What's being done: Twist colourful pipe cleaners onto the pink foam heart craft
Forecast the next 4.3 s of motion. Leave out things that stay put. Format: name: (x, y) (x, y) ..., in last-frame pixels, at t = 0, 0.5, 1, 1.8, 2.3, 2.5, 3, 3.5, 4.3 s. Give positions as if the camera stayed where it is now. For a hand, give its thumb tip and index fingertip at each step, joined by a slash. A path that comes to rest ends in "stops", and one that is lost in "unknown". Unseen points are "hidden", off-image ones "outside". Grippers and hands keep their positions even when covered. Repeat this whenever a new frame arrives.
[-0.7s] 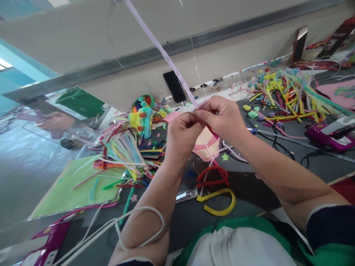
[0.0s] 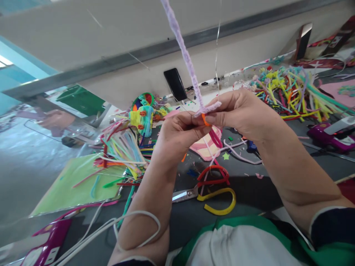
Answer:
lilac, orange and magenta pipe cleaner piece on wire hoop: (198, 94) (201, 90) (197, 99) (197, 100) (195, 105) (195, 103) (197, 104) (195, 105) (196, 91)
left hand: (215, 131)/(206, 126) (211, 125)/(206, 125) (207, 124)/(204, 130) (213, 125)/(211, 125) unknown
right hand: (202, 119)/(202, 121) (201, 119)/(207, 120) (203, 117)/(204, 118) (202, 118)/(211, 117) (203, 119)/(205, 120) (205, 117)/(202, 115) (205, 120)/(209, 121) (202, 117)/(203, 119) (195, 113)/(200, 115)

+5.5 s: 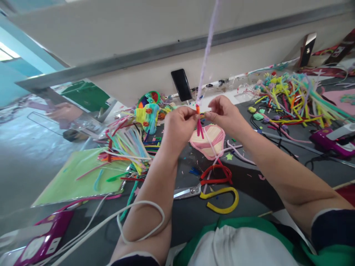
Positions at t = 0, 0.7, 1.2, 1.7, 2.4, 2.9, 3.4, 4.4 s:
lilac, orange and magenta pipe cleaner piece on wire hoop: (199, 95) (159, 80) (153, 77) (150, 72) (168, 77) (185, 87) (199, 94) (203, 99)
left hand: (200, 116)/(199, 119) (171, 104)/(170, 108) (166, 103)/(166, 105) (166, 102)/(165, 106) (179, 105)/(179, 109) (199, 110)/(194, 115) (212, 117)/(206, 121) unknown
right hand: (204, 117)/(208, 113) (213, 145)/(207, 139) (207, 133)/(201, 129) (213, 120)/(210, 116) (209, 122)/(204, 116) (201, 111)/(198, 118) (210, 110)/(204, 107) (209, 117)/(213, 117)

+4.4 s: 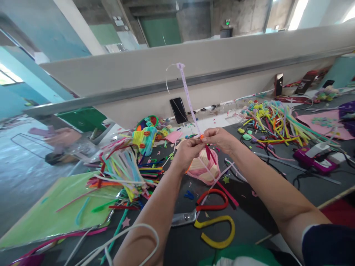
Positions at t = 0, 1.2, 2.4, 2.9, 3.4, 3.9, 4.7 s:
lilac, orange and magenta pipe cleaner piece on wire hoop: (197, 126) (201, 130) (201, 127) (196, 124) (204, 128) (203, 131) (202, 128)

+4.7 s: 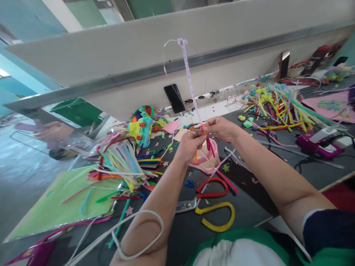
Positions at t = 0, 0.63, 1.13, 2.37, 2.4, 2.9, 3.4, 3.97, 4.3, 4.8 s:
lilac, orange and magenta pipe cleaner piece on wire hoop: (199, 115) (188, 112) (179, 110) (203, 112) (202, 112) (202, 115) (201, 118) (202, 112) (198, 116) (201, 116)
left hand: (209, 136)/(206, 138) (200, 130)/(196, 136) (195, 127)/(191, 131) (208, 134)/(205, 139) (208, 135)/(205, 139) (209, 140)/(206, 142) (203, 138)/(202, 145) (209, 136)/(207, 139) (212, 138)/(207, 141) (208, 137)/(206, 142)
right hand: (203, 130)/(204, 131) (198, 123)/(200, 129) unknown

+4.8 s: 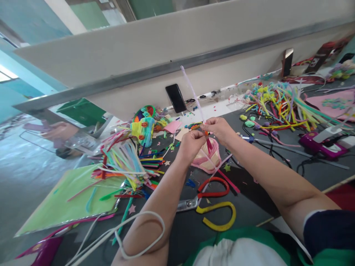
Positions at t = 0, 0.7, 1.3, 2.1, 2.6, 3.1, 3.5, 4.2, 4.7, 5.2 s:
left hand: (209, 136)/(207, 141) (212, 134)/(206, 139) (216, 139)/(210, 143) (208, 138)/(207, 141) (215, 139)/(210, 142) (208, 138)/(205, 143) (210, 135)/(204, 140) (212, 138)/(208, 141) (214, 142)/(208, 144) (203, 138)/(205, 143)
right hand: (200, 126)/(207, 130) (208, 119)/(198, 126) (209, 125)/(208, 128) (198, 130)/(200, 132) (211, 126)/(208, 130) (202, 129)/(207, 133) (203, 121)/(198, 128) (204, 127)/(206, 129) (205, 130)/(207, 132) (202, 127)/(205, 131)

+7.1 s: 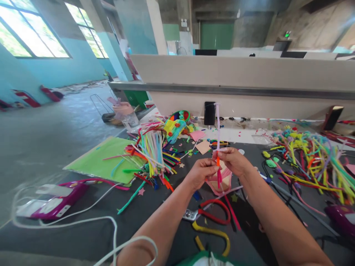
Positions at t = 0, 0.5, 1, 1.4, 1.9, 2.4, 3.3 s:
left hand: (219, 167)/(217, 170) (221, 168)/(218, 172) (218, 165)/(216, 168) (219, 166)/(217, 169) (219, 165)/(214, 170) (216, 164)/(213, 167) (215, 161)/(211, 164)
right hand: (218, 155)/(215, 155) (215, 156)/(220, 159) (213, 153)/(214, 155) (217, 160)/(214, 159) (214, 161)/(218, 163) (215, 156)/(218, 159) (212, 153)/(209, 155)

